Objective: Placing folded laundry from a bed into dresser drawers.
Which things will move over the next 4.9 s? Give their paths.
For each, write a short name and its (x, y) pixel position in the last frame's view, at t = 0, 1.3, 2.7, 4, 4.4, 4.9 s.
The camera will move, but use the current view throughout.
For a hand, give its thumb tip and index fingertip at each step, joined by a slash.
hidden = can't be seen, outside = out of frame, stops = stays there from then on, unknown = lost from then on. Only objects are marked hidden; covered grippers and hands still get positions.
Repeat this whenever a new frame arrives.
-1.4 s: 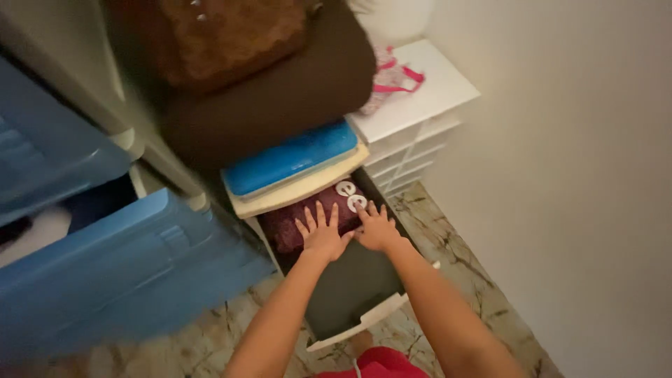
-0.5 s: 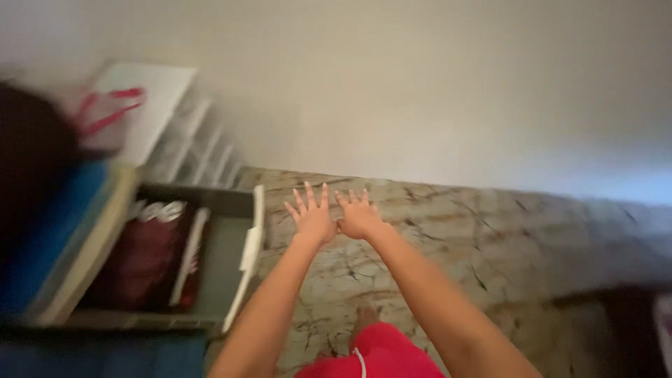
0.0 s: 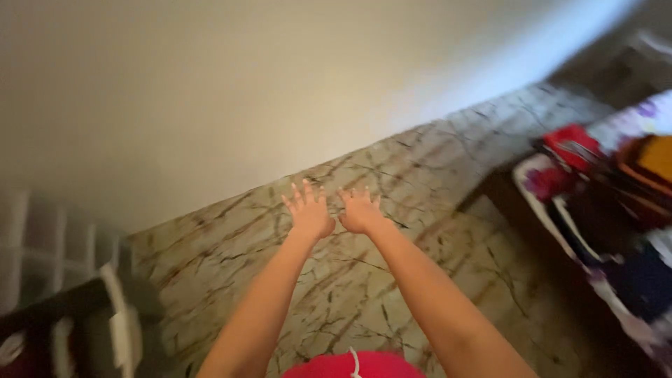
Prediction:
navy shirt with green stripes: (640, 281) (640, 281) (640, 281) (640, 281) (640, 281) outside
left hand: (329, 221)/(319, 186) (619, 283)/(648, 263) outside (654, 326)/outside (668, 327)/outside outside
right hand: (340, 218)/(341, 188) (637, 306)/outside outside (667, 336)/(670, 344) (671, 353)/outside (639, 344)/(638, 342)

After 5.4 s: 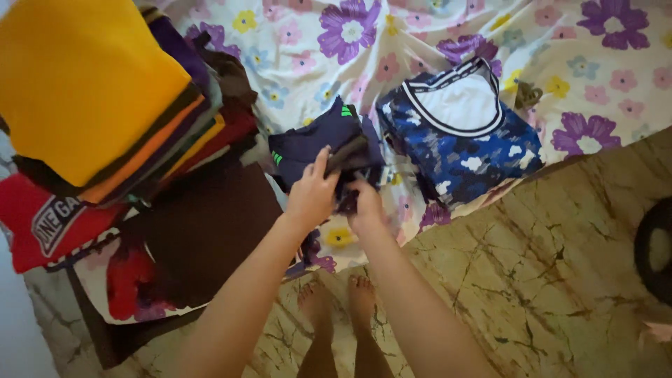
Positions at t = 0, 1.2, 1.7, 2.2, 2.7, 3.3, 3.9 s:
dark purple V-neck jersey: (355, 184) (400, 159) (395, 149) (532, 95) outside hidden hidden
navy shirt with green stripes: (318, 145) (264, 233) stops
left hand: (330, 193)/(338, 170) (371, 228)/(356, 194) (369, 177)/(366, 148) outside unknown
right hand: (353, 182)/(352, 181) (433, 167)/(439, 166) (628, 170)/(560, 122) unknown

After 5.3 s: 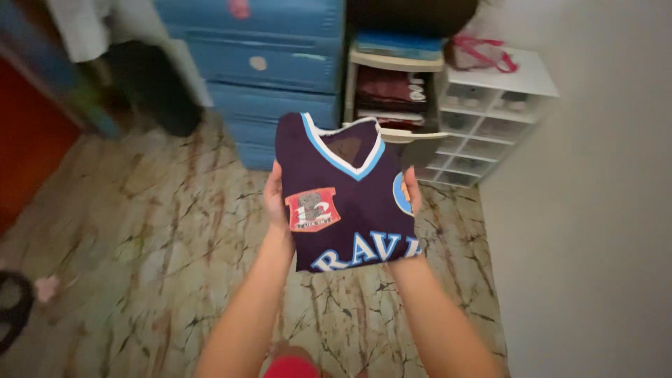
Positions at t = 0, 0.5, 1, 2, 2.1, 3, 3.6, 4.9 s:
dark purple V-neck jersey: (344, 200) (356, 172) (363, 164) (401, 92) (402, 89) (398, 105) (404, 101) (397, 99)
left hand: (276, 165)/(298, 151) (315, 136)/(330, 139) (325, 146)/(346, 150) (376, 86)/(366, 69) (375, 80)/(361, 57) (370, 101)/(373, 87) (376, 97)/(377, 86) (399, 97)/(383, 83)
right hand: (412, 167)/(378, 154) (409, 154)/(387, 142) (427, 148)/(399, 143) (437, 85)/(444, 78) (437, 81)/(450, 73) (432, 100)/(430, 97) (437, 90)/(435, 82) (399, 85)/(408, 79)

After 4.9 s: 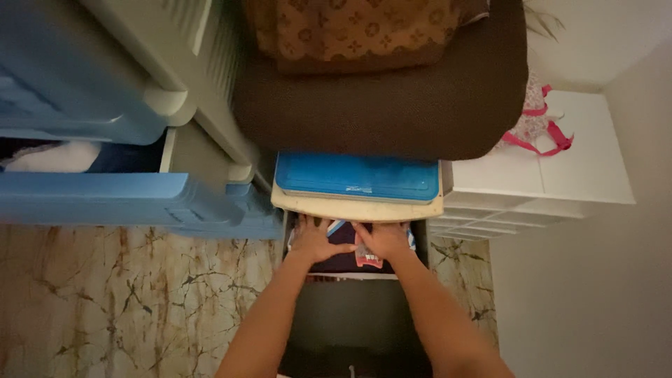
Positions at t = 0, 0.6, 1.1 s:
dark purple V-neck jersey: (352, 244) (338, 235) (330, 235)
left hand: (354, 250)/(328, 207) (345, 252)/(323, 213) (328, 265)/(321, 218)
right hand: (354, 224)/(367, 203) (342, 271)/(354, 226) (344, 265)/(345, 228)

